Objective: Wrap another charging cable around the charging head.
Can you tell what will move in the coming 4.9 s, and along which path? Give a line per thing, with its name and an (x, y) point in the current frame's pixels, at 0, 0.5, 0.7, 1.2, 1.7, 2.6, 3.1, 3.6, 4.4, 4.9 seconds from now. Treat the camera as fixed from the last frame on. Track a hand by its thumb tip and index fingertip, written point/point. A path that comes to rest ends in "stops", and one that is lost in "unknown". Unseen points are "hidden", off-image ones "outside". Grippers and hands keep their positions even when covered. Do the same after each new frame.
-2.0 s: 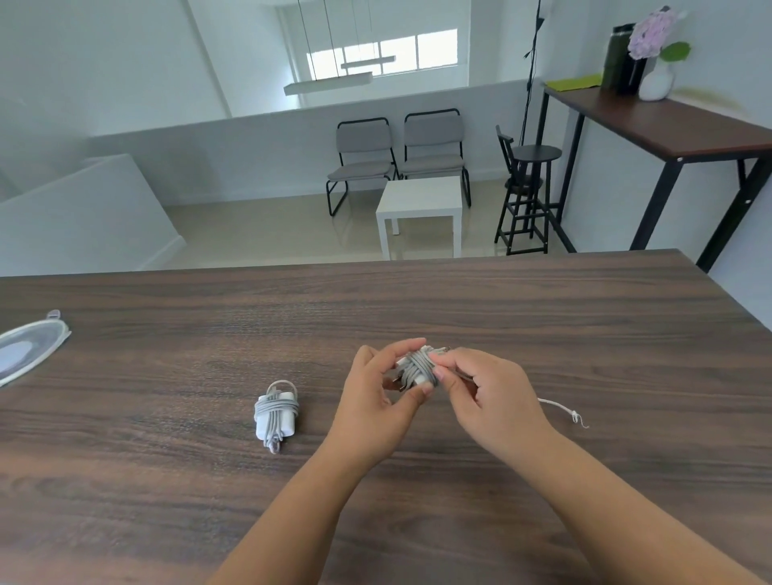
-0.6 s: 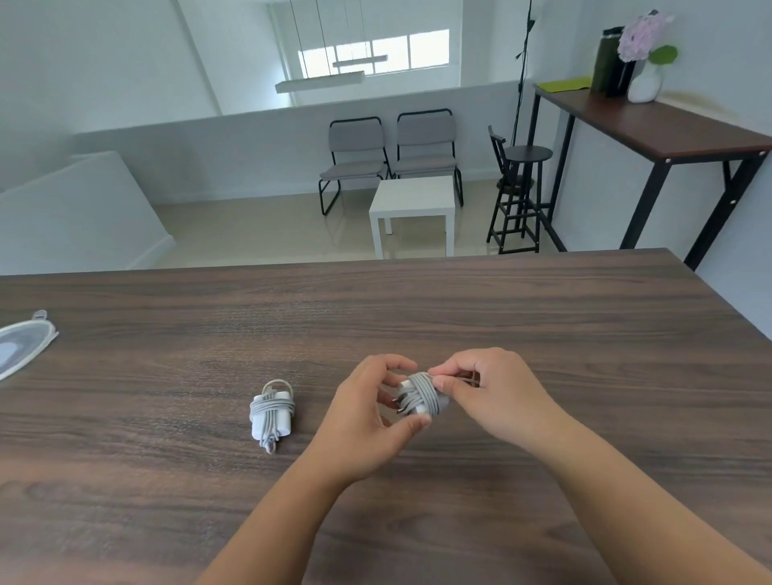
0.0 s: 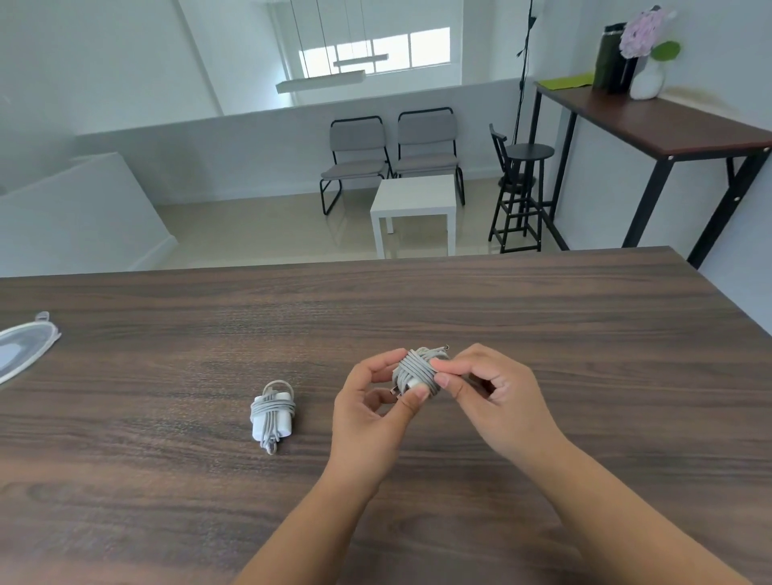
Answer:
white charger with wrapped cable: (419, 370) (421, 363) (424, 365) (414, 352) (410, 354) (417, 355) (424, 367) (409, 364) (420, 366) (411, 356)
left hand: (428, 387)/(408, 352) (410, 371)/(409, 347) (412, 369)/(413, 338) (403, 365)/(421, 351) (398, 362)/(417, 354) (412, 373)/(407, 336) (419, 381)/(415, 352) (412, 389)/(403, 347) (427, 387)/(418, 348) (413, 374)/(403, 339)
right hand: (439, 377)/(431, 366) (451, 365)/(443, 358) (451, 367)/(444, 359) (438, 370)/(434, 361) (442, 368)/(436, 365) (449, 354)/(442, 352) (445, 359)/(449, 354) (441, 366)/(439, 358) (450, 368)/(464, 337) (449, 371)/(457, 337)

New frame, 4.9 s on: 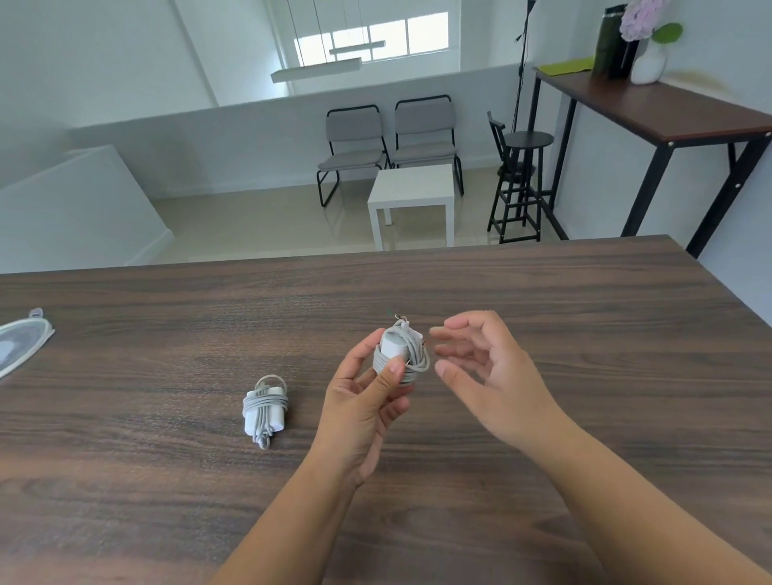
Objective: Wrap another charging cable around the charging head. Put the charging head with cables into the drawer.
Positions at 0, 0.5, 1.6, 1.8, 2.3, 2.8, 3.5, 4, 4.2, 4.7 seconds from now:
white charger with wrapped cable: (401, 351) (348, 406) (171, 467) (175, 460) (169, 453) (166, 451) (174, 455) stops
white charger with wrapped cable: (265, 410) (265, 410) (260, 412) (262, 406) (223, 445) (207, 459) (227, 457) stops
left hand: (402, 370)/(393, 334) (371, 432)/(335, 383) (169, 498)/(146, 448) (165, 494)/(154, 442) (150, 487)/(148, 435) (157, 491)/(139, 433) (129, 525)/(107, 454) outside outside outside
right hand: (439, 366)/(446, 332) (380, 398)/(365, 389) (245, 420)/(256, 380) (234, 428)/(245, 388) (187, 466)/(198, 428) (173, 473)/(190, 434) (187, 490)/(210, 446) outside outside outside

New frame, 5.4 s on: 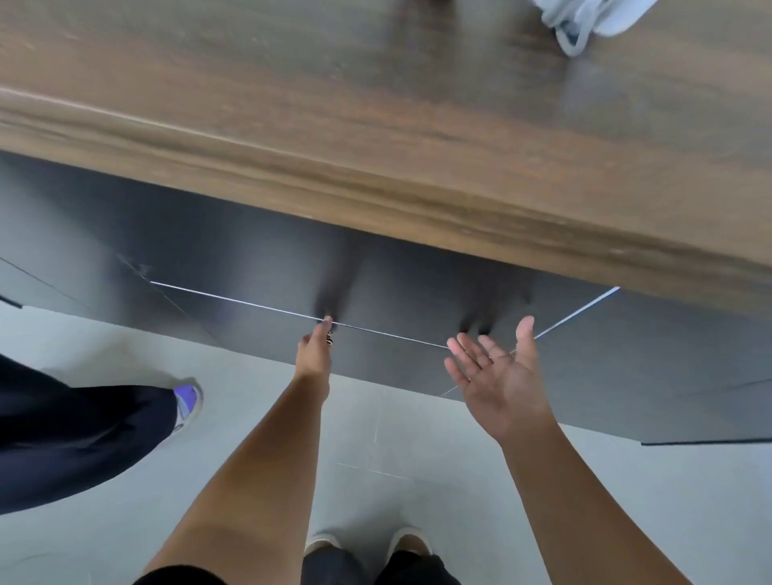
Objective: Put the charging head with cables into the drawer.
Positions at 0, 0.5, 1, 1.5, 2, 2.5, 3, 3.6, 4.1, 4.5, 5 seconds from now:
white charger with wrapped cable: outside outside outside outside outside outside outside hidden (277, 481) (371, 432) (392, 444)
white charger with wrapped cable: (594, 14) (594, 14) (594, 14) (594, 14) (594, 14) (594, 14) outside outside (581, 562) (436, 441) (416, 444)
dark-fronted drawer with white interior: (338, 352) (336, 352) (330, 363) (312, 388) (301, 400) stops
left hand: (334, 315)/(337, 334) (328, 303)/(331, 342) (319, 355)/(311, 383) (300, 432)/(293, 453) (274, 477)/(279, 461) unknown
right hand: (521, 317)/(478, 334) (514, 307)/(477, 330) (505, 305)/(474, 328) (479, 361)/(445, 361) (438, 394)/(417, 384) unknown

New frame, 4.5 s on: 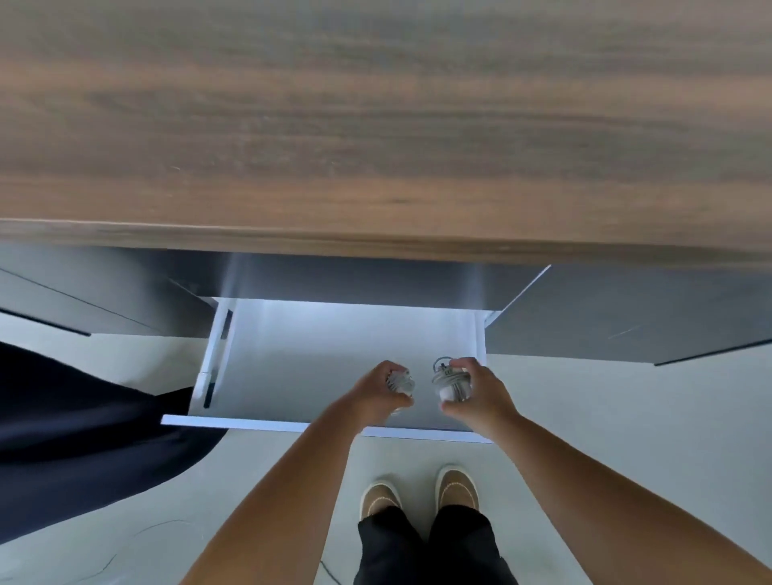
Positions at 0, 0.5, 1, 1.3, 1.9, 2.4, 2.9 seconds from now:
white charger with wrapped cable: (399, 384) (419, 393) (426, 395) (426, 402) (416, 399) stops
white charger with wrapped cable: (451, 384) (440, 392) (439, 393) (441, 399) (446, 399) (449, 383) (449, 383)
left hand: (413, 405)/(407, 377) (428, 401)/(417, 398) (430, 413)/(423, 408) (414, 404)/(415, 413) (398, 393)/(402, 386) (336, 433)/(336, 431) (344, 394)/(346, 398)
right hand: (440, 407)/(448, 367) (442, 413)/(447, 383) (448, 406)/(449, 377) (452, 409)/(450, 388) (460, 411)/(455, 395) (472, 457)/(467, 456) (468, 416)/(461, 416)

